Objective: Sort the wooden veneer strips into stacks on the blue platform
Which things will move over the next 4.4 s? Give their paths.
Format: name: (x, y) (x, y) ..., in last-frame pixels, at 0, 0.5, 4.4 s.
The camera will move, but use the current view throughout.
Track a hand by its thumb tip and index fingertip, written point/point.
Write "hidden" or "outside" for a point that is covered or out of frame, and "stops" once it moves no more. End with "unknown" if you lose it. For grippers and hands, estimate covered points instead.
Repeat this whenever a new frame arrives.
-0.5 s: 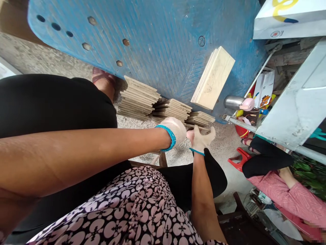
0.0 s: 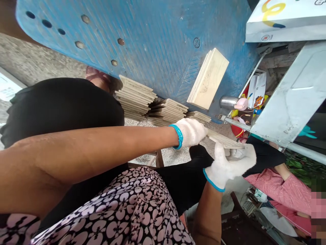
pale wooden veneer strip: (220, 139) (215, 115) (214, 79)
left hand: (200, 137)/(200, 135) (212, 117)/(203, 122) (190, 135)/(190, 134)
right hand: (218, 142)/(247, 145) (230, 124)/(246, 118) (204, 143)/(237, 139)

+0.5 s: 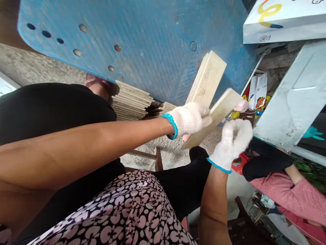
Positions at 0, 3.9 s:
pale wooden veneer strip: (213, 118) (210, 82)
left hand: (209, 120)/(201, 125) (187, 138)/(188, 138)
right hand: (228, 127)/(245, 120) (202, 147)/(236, 142)

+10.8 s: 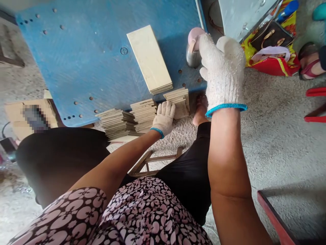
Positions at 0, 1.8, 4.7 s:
pale wooden veneer strip: (174, 110) (156, 108) (140, 50)
left hand: (173, 123)/(173, 106) (154, 118)/(160, 107) (160, 95)/(155, 94)

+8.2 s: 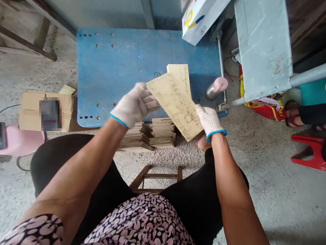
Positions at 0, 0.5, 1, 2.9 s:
wooden veneer strip with dark markings: (177, 106) (182, 91) (178, 84) (180, 84)
left hand: (152, 90)/(158, 96) (180, 109)/(182, 108) (176, 103)/(173, 104) (190, 137)/(185, 140)
right hand: (195, 104)/(198, 117) (197, 96)/(192, 105) (192, 97)/(190, 99) (209, 105)/(208, 111)

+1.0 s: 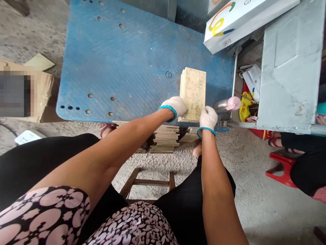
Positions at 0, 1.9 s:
left hand: (186, 112)/(181, 112) (198, 153)/(191, 154)
right hand: (205, 110)/(202, 111) (224, 125)/(220, 129)

